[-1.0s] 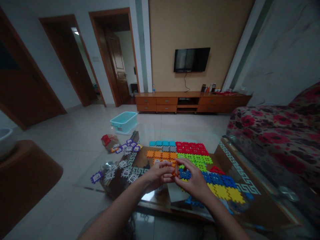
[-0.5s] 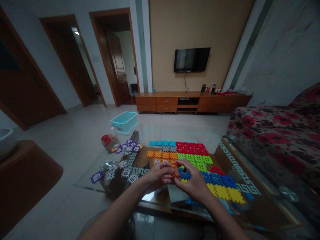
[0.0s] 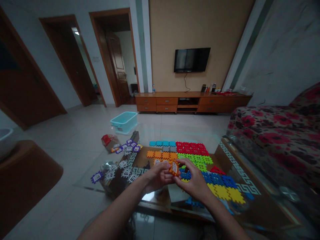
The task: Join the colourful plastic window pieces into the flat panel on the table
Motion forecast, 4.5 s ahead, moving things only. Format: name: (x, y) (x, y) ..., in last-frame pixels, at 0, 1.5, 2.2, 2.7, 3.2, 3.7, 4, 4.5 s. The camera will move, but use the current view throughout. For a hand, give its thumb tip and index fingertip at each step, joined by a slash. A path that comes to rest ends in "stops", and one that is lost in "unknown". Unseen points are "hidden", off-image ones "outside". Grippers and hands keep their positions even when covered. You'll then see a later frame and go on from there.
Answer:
left hand: (171, 167)/(175, 166) (171, 170)/(174, 163) (170, 172)/(173, 168) (169, 172)/(171, 169) (168, 173)/(168, 171) (153, 162)/(152, 162) (144, 163)/(144, 162) (144, 165)/(144, 165)

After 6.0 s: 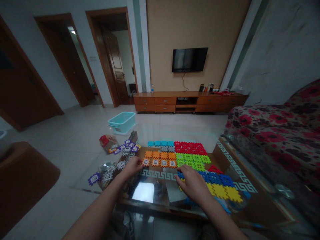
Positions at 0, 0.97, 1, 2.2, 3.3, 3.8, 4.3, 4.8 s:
left hand: (144, 165)/(141, 167) (144, 165)/(141, 165) (144, 165)/(141, 165) (143, 165)/(143, 166) (144, 165)/(143, 165) (143, 168)/(142, 165) (142, 164)/(144, 158) (125, 152)/(122, 147)
right hand: (178, 175)/(178, 172) (178, 177)/(178, 174) (178, 177)/(178, 175) (178, 177)/(178, 175) (178, 179)/(178, 177) (178, 179)/(178, 178) (173, 180)/(172, 177) (161, 184)/(161, 181)

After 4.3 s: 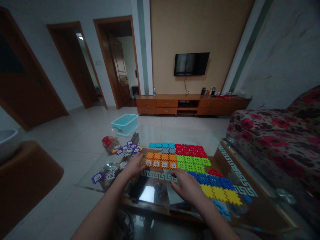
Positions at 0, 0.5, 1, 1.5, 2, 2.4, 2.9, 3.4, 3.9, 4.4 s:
grey window piece: hidden (133, 179) (133, 179) (133, 179) (133, 179) (133, 179) (135, 177) (145, 176) (167, 169) (168, 168)
left hand: (143, 164)/(145, 159) (127, 152)/(124, 148) (138, 156)/(140, 149) (140, 158)/(141, 153) (138, 157)/(141, 157) (136, 162)/(137, 162) (132, 184)/(138, 174) (143, 178)/(145, 174) (170, 172)/(170, 162) (169, 167)/(166, 164)
right hand: (173, 181)/(172, 178) (161, 184)/(161, 181) (154, 183)/(154, 181) (153, 184)/(154, 182) (159, 187)/(159, 185) (160, 186)/(160, 184) (163, 187)/(163, 185) (165, 188)/(164, 186) (173, 171)/(171, 168) (172, 170)/(173, 167)

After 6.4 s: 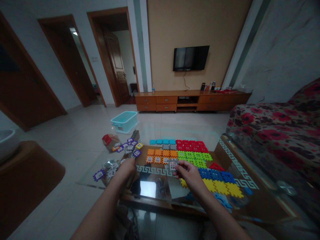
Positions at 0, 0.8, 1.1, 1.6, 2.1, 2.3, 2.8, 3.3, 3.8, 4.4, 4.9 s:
grey window piece: (130, 167) (165, 163) (167, 164) (168, 165) (169, 165) (169, 165) (168, 166) (168, 168) (173, 166) stops
left hand: (137, 168)/(137, 166) (165, 166)/(169, 158) (167, 168)/(171, 157) (168, 170)/(171, 160) (168, 172)/(170, 160) (168, 171)/(169, 160) (165, 166)/(169, 162) (165, 168)/(170, 162) (169, 170)/(168, 162) (170, 171)/(172, 165) (170, 171)/(172, 166)
right hand: (174, 165)/(176, 166) (175, 162)/(177, 162) (176, 162)/(177, 159) (174, 163)/(175, 162) (173, 164)/(174, 164) (173, 165)/(173, 164) (172, 174)/(172, 161) (174, 176)/(171, 162) (178, 172)/(177, 161) (180, 170)/(180, 160) (180, 170)/(180, 161)

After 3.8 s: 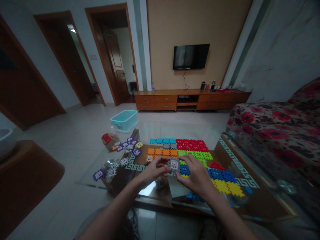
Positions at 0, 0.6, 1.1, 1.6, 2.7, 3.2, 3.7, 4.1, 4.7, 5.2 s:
left hand: (170, 170)/(169, 161) (171, 170)/(173, 164) (171, 170)/(173, 165) (171, 172)/(173, 170) (170, 172)/(171, 170) (170, 174)/(169, 173) stops
right hand: (179, 172)/(178, 160) (181, 169)/(181, 160) (181, 170)/(181, 160) (182, 172)/(180, 162) (185, 173)/(183, 163) (186, 169)/(185, 164) (186, 170)/(185, 167) (185, 170)/(185, 169) (185, 171)/(185, 171) (185, 173)/(185, 173)

